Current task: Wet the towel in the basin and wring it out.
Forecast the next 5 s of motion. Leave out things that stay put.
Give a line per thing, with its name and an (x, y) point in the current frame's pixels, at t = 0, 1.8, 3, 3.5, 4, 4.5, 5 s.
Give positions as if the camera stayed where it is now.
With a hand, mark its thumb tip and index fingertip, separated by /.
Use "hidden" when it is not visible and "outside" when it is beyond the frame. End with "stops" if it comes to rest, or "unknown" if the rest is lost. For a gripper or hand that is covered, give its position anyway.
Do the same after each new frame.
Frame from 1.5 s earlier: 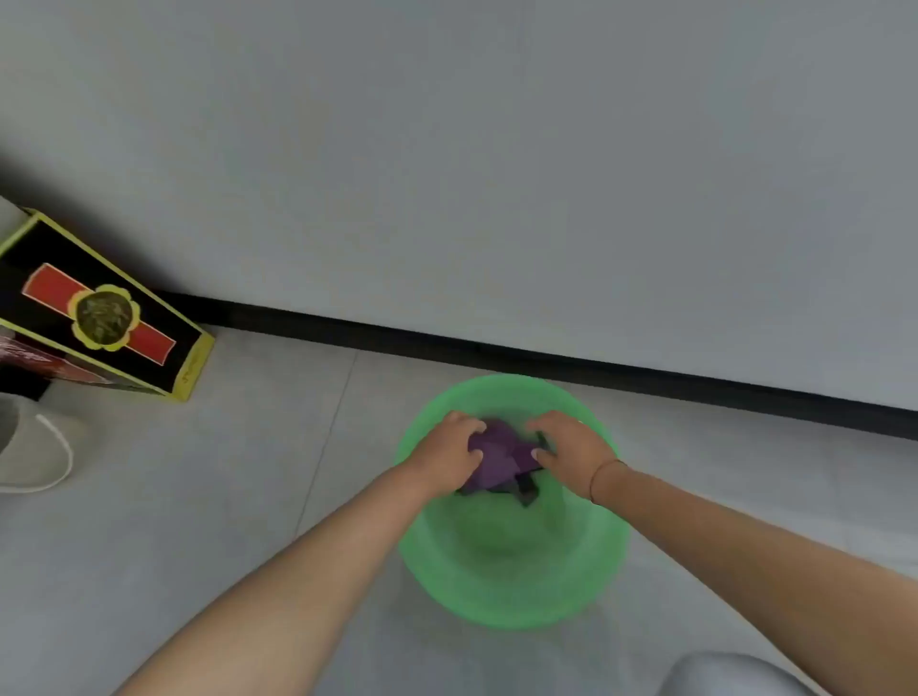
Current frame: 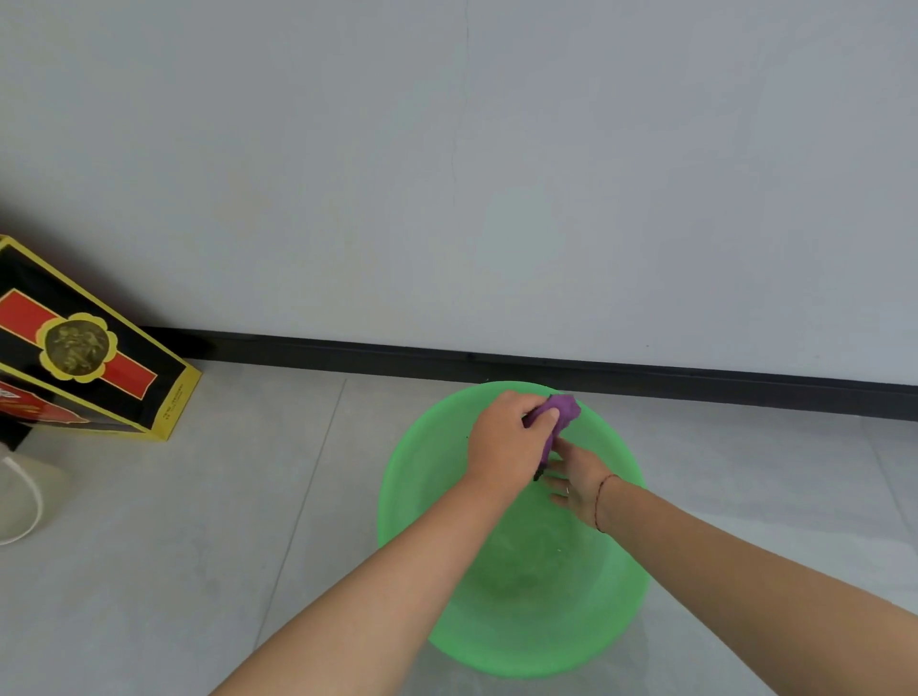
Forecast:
purple towel with black trim: (552, 423) (502, 480) (513, 477) (506, 461) (516, 483) (526, 494) (527, 496)
left hand: (551, 405)/(553, 406) (479, 441)/(499, 466) (490, 436)/(507, 461) (500, 436)/(516, 446) (540, 518)/(542, 497) (537, 531)/(534, 521) (544, 523)/(537, 517)
right hand: (548, 433)/(536, 444) (527, 455)/(529, 436) (544, 478)/(540, 452) (508, 433)/(509, 424) (504, 439)/(491, 433) (510, 425)/(513, 457) (514, 425)/(518, 456)

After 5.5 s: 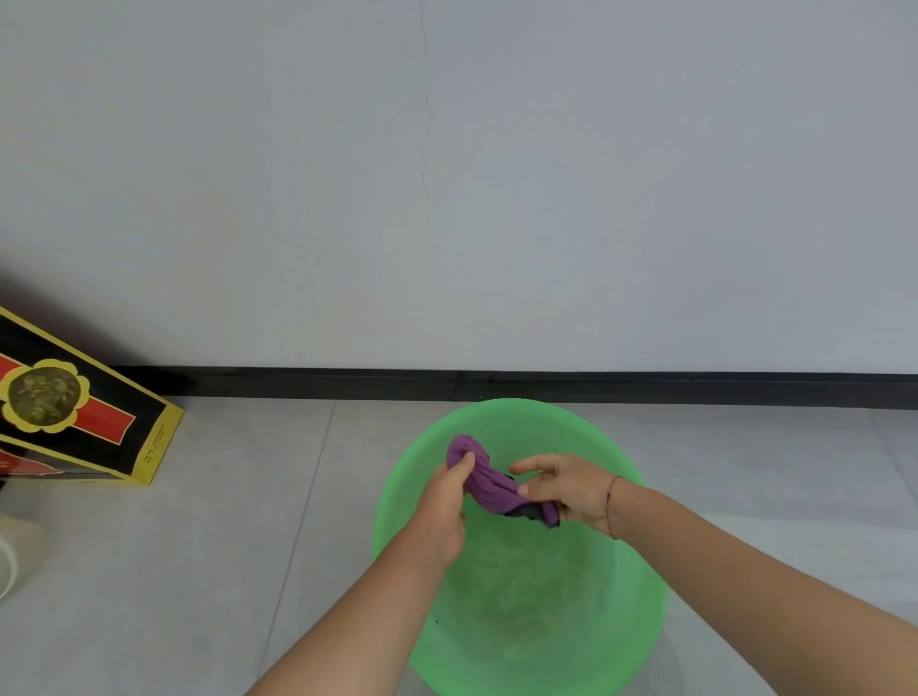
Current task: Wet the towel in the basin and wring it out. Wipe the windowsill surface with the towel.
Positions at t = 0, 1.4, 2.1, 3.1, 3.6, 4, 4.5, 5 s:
purple towel with black trim: (499, 487) hidden outside outside outside outside outside outside

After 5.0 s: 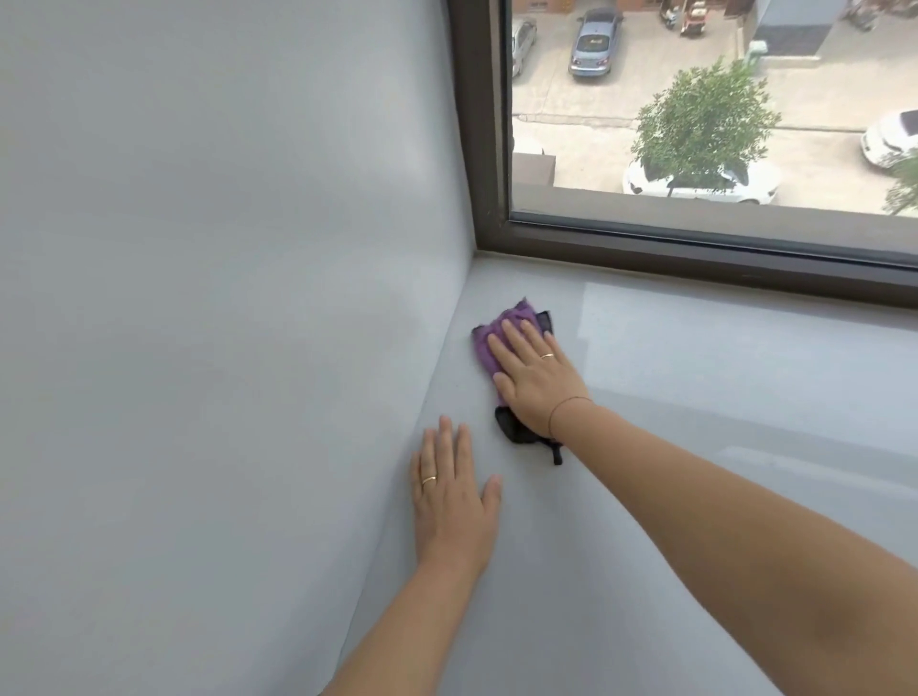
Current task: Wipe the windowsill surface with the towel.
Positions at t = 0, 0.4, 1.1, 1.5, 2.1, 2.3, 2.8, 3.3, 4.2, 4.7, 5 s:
purple towel with black trim: (516, 354) (481, 332) (571, 305) (568, 312) (578, 346) (574, 375) (563, 425) (548, 487) (634, 609) outside outside
left hand: (488, 466)/(454, 417) (533, 448)/(480, 395) (562, 437)/(514, 381) (542, 418)/(507, 372) (517, 434)/(485, 389) (515, 449)/(477, 403) (514, 487)/(475, 436) (490, 540)/(459, 485) (457, 662)/(442, 596) (429, 692)/(422, 625) outside/(425, 652)
right hand: (492, 373)/(488, 332) (464, 352)/(458, 317) (547, 311)/(548, 277) (544, 328)/(554, 290) (553, 365)/(564, 322) (555, 393)/(551, 350) (544, 445)/(546, 396) (519, 524)/(525, 465) (572, 614)/(611, 559) outside/(652, 658) outside

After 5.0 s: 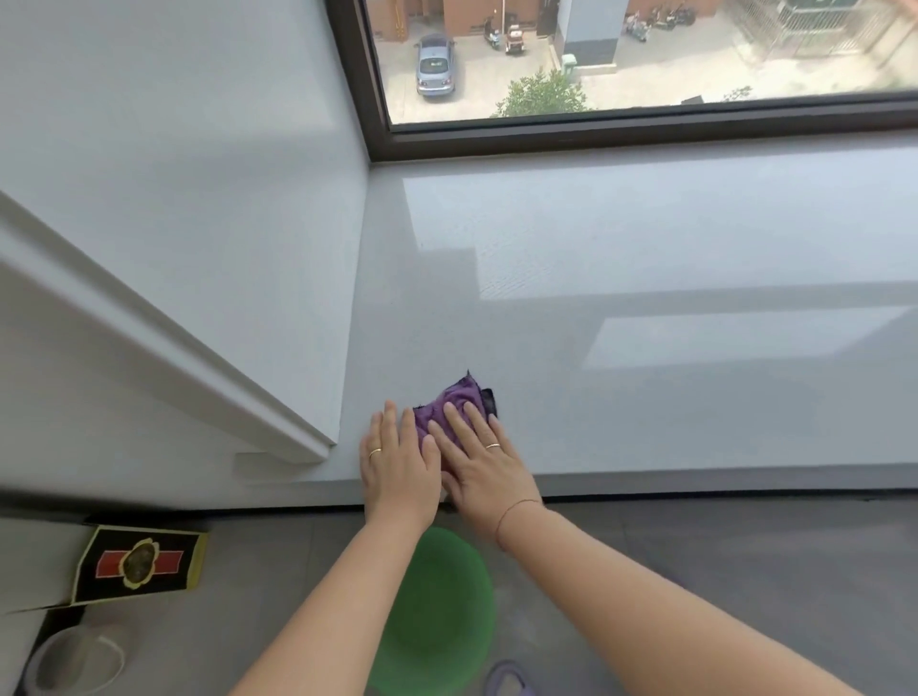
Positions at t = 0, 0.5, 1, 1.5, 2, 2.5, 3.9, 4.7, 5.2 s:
purple towel with black trim: (459, 418) (524, 427) (655, 396) (691, 346) (685, 291) (638, 269) (567, 213) (549, 190) (510, 175)
left hand: (423, 431)/(402, 401) (501, 444)/(474, 403) (519, 438)/(488, 406) (552, 405)/(523, 364) (565, 352)/(535, 322) (553, 331)/(532, 317) (539, 256)/(516, 237) (555, 242)/(532, 209) (554, 241)/(529, 209)
right hand: (438, 462)/(434, 411) (494, 476)/(491, 422) (611, 412)/(633, 368) (656, 355)/(672, 317) (663, 302)/(666, 268) (626, 280)/(620, 248) (545, 227)/(549, 197) (543, 195)/(537, 173) (497, 190)/(492, 170)

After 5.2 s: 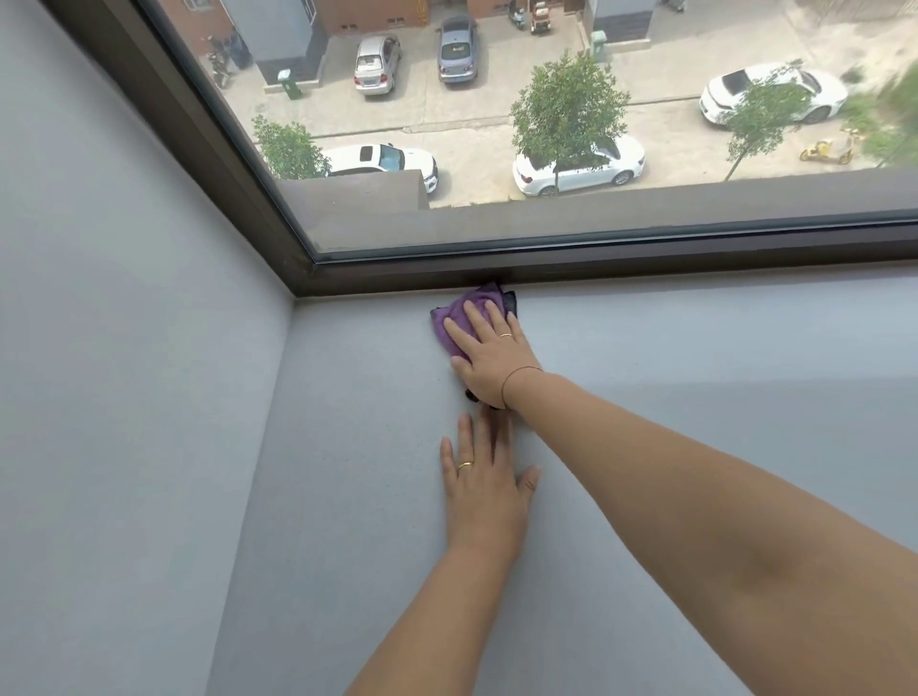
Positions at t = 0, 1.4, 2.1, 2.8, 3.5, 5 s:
purple towel with black trim: (475, 324) (650, 340) (673, 437) (758, 499) (847, 570) outside
left hand: (527, 453)/(493, 401) (666, 453)/(624, 406) (672, 510)/(620, 465) (678, 597)/(629, 541) (695, 689)/(639, 620) outside
right hand: (454, 352)/(451, 314) (633, 373)/(625, 328) (671, 483)/(647, 427) (762, 528)/(742, 464) (815, 607)/(799, 533) outside

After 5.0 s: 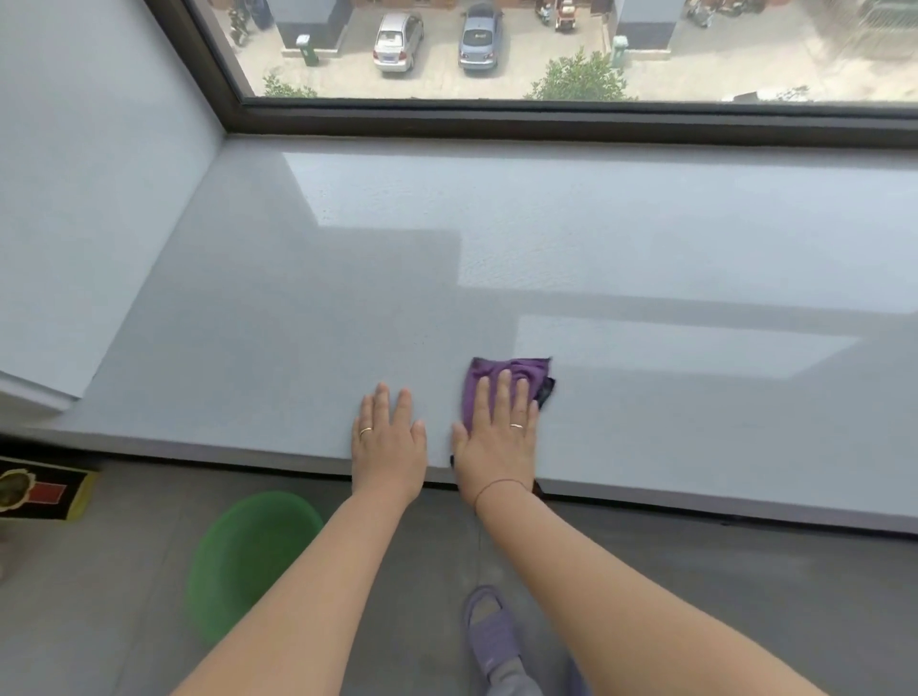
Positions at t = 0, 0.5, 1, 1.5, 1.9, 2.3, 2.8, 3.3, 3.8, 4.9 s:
purple towel with black trim: (503, 396) (577, 415) (652, 419) (666, 391) (619, 355) (623, 310) (623, 256) (614, 236) (633, 204) (673, 162)
left hand: (415, 414)/(398, 381) (448, 429)/(420, 392) (501, 445)/(479, 398) (557, 428)/(526, 380) (597, 409)/(568, 360) (601, 380)/(575, 345) (615, 337)/(594, 289) (603, 287)/(580, 247) (606, 281)/(580, 247) (647, 237)/(625, 200)
right hand: (464, 412)/(495, 368) (547, 438)/(562, 391) (625, 442)/(632, 395) (638, 409)/(642, 364) (608, 379)/(597, 338) (607, 326)/(610, 289) (606, 271)/(610, 239) (597, 252)/(602, 221) (609, 217)/(620, 189) (641, 172)/(661, 149)

